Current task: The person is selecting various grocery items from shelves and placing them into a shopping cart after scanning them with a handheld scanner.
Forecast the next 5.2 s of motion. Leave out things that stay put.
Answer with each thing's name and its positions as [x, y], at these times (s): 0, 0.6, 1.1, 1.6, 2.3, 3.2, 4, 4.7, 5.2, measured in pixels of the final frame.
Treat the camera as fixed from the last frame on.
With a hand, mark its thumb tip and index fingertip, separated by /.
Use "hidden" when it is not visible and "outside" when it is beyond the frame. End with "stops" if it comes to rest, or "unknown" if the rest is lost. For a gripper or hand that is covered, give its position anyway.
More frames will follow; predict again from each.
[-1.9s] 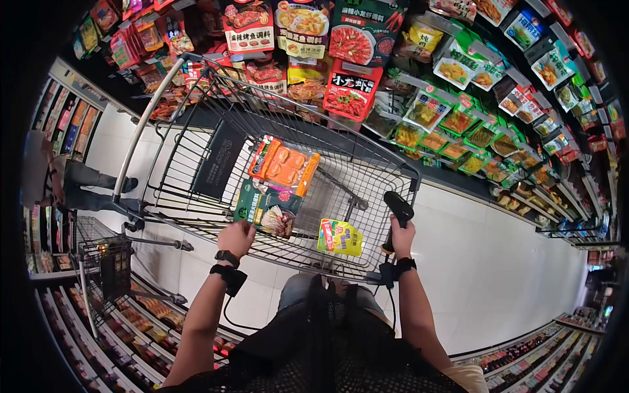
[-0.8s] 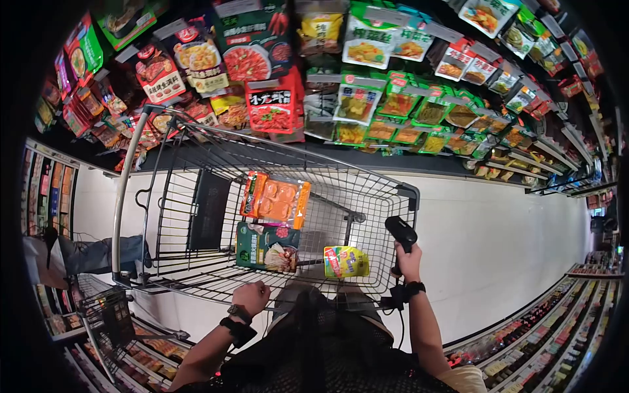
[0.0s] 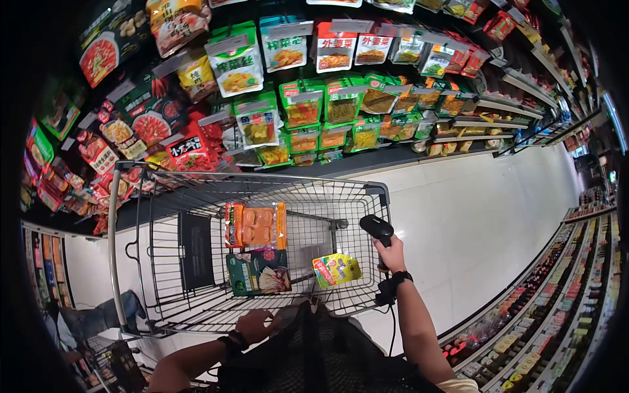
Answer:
metal shopping cart: [255, 246] [291, 246] [317, 242] [335, 236] [374, 228] [411, 219] [441, 209] [478, 194] [458, 198]
black handheld barcode scanner: [377, 230] [403, 222] [416, 213] [434, 212] [460, 209] [481, 204] [501, 190] [514, 177] [519, 174]
left hand: [280, 321]/[271, 318] [321, 325]/[308, 316] [342, 320]/[326, 303] [364, 314]/[345, 305] [398, 306]/[379, 311] [438, 288]/[419, 293] [467, 273]/[455, 277] [505, 245]/[491, 251] [485, 254]/[482, 251]
right hand: [375, 237]/[379, 235] [403, 230]/[406, 225] [417, 223]/[418, 217] [435, 220]/[434, 216] [461, 216]/[460, 213] [483, 210]/[482, 207] [503, 195]/[501, 194] [516, 182]/[514, 182] [521, 178]/[519, 176]

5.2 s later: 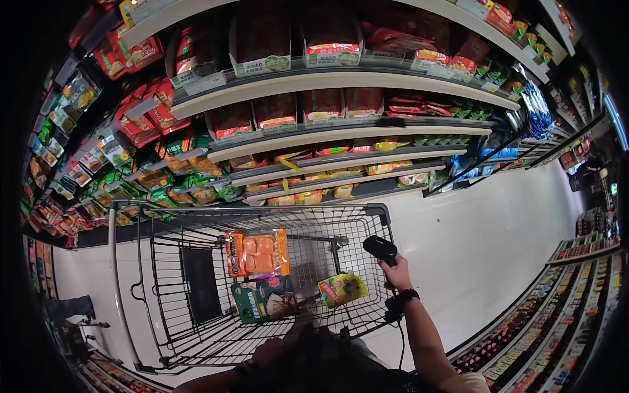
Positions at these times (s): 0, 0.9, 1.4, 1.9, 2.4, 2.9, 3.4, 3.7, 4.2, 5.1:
metal shopping cart: [255, 277] [291, 272] [321, 266] [330, 260] [330, 261] [333, 260] [352, 254] stops
black handheld barcode scanner: [380, 250] [405, 231] [429, 226] [440, 220] [442, 215] [444, 215] [445, 213] [446, 217] [447, 222] [451, 229]
left hand: [282, 351]/[284, 345] [339, 346]/[322, 345] [371, 335]/[350, 333] [374, 317]/[363, 314] [371, 314]/[361, 314] [380, 314]/[372, 312] [387, 271]/[379, 266] [336, 173]/[321, 175] [330, 184]/[324, 177] [326, 165]/[320, 162]
right hand: [380, 258]/[383, 253] [408, 241]/[409, 235] [430, 236]/[430, 230] [443, 228]/[443, 223] [441, 223]/[441, 219] [444, 222]/[444, 220] [446, 220]/[447, 217] [447, 221]/[447, 219] [449, 230]/[448, 228] [453, 236]/[452, 233]

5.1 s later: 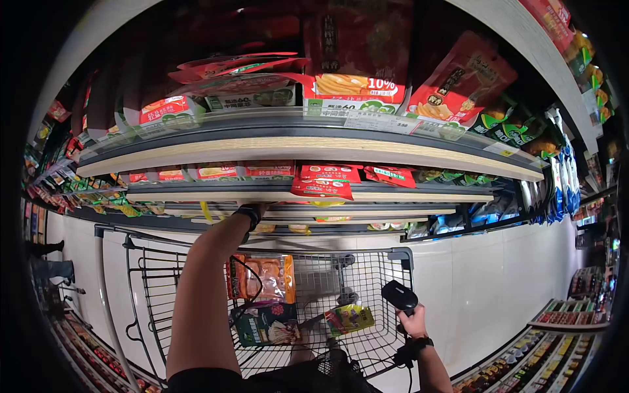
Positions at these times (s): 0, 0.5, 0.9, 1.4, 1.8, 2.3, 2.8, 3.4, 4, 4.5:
black handheld barcode scanner: [400, 297] [400, 296] [401, 292] [400, 289] [397, 287] [394, 286] [386, 278] [388, 289] [394, 286] [399, 289]
yellow and orange food pouch: hidden hidden [268, 193] [269, 198] [264, 205] [256, 216] [307, 291] [342, 271] [351, 267] [359, 261]
left hand: [275, 190]/[272, 184] [268, 187]/[265, 182] [258, 189]/[258, 185] [260, 203]/[258, 201] [250, 199]/[246, 197] [218, 241]/[216, 237] [286, 280]/[293, 277] [334, 254]/[335, 253] [355, 262]/[347, 246] [355, 242]/[341, 238]
right hand: [399, 306]/[399, 302] [401, 306]/[399, 302] [400, 302]/[400, 298] [397, 301]/[398, 294] [396, 300]/[396, 293] [393, 296]/[397, 287] [385, 289]/[388, 281] [388, 302]/[390, 292] [393, 300]/[396, 291] [399, 302]/[403, 293]

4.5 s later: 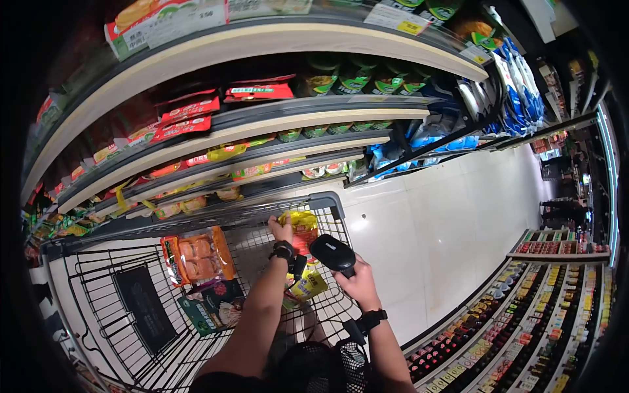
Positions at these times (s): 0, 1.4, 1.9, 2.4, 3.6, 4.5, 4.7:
metal shopping cart: [201, 293] [288, 263] [318, 253] [368, 271] [405, 258] [411, 247] [410, 233]
black handheld barcode scanner: [333, 254] [437, 249] [455, 236] [465, 220] [525, 305] [506, 231] [481, 209]
yellow and orange food pouch: [301, 232] [411, 182] stops
left hand: [287, 213]/[273, 212] [270, 348]/[266, 345] [303, 343]/[300, 340] [380, 341]/[362, 344] [408, 322]/[399, 327] [411, 312]/[401, 315] [415, 306]/[404, 310]
right hand: [336, 269]/[339, 258] [426, 253]/[427, 248] [445, 240]/[445, 236] [452, 221]/[455, 213] [530, 315]/[517, 308] [491, 228]/[486, 231] [466, 211]/[464, 215]

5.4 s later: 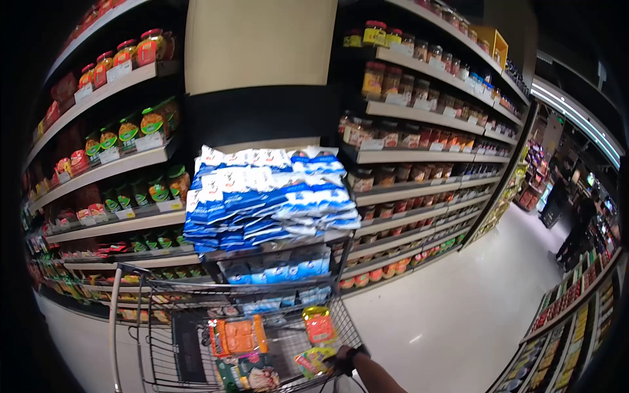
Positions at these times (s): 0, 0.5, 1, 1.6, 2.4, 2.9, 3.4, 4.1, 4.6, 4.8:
metal shopping cart: [232, 338] [249, 331] [251, 339] [258, 334] [273, 342] [267, 341] [268, 337] [264, 331] stops
black handheld barcode scanner: [316, 359] [327, 369] stops

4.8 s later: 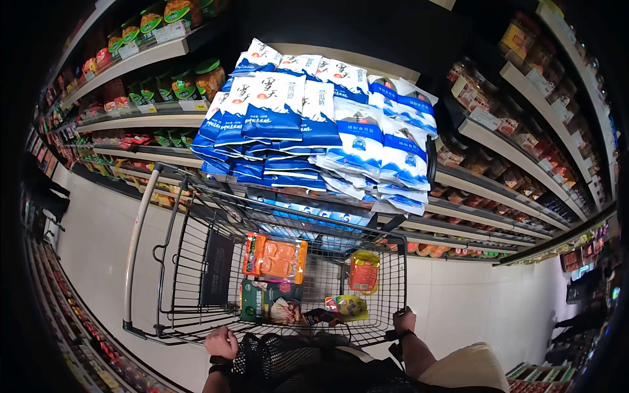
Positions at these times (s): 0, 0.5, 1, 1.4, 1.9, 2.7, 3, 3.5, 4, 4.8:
metal shopping cart: [273, 265] [273, 269] [261, 283] [258, 289] [263, 297] [256, 289] [261, 290] [262, 291] [261, 297] [270, 310]
white and blue salt bag: [273, 106] [273, 106] [273, 106] [273, 106] [273, 106] [274, 104] [309, 104] [302, 112] [299, 121] [331, 303]
left hand: [229, 331]/[227, 334] [230, 335]/[228, 338] [227, 339]/[224, 342] [234, 339]/[231, 342] [232, 341]/[226, 341] [234, 340]/[230, 341] [233, 339]/[230, 340] [232, 339]/[229, 341] [233, 344]/[230, 344] [329, 314]/[332, 299]
right hand: [397, 312]/[401, 312] [397, 316]/[401, 315] [395, 319]/[398, 318] [395, 315]/[413, 306] [331, 156]/[330, 138] [268, 116]/[311, 91] [304, 102]/[308, 104] [304, 113]/[325, 96] [295, 131]/[306, 117] [340, 317]/[346, 304]

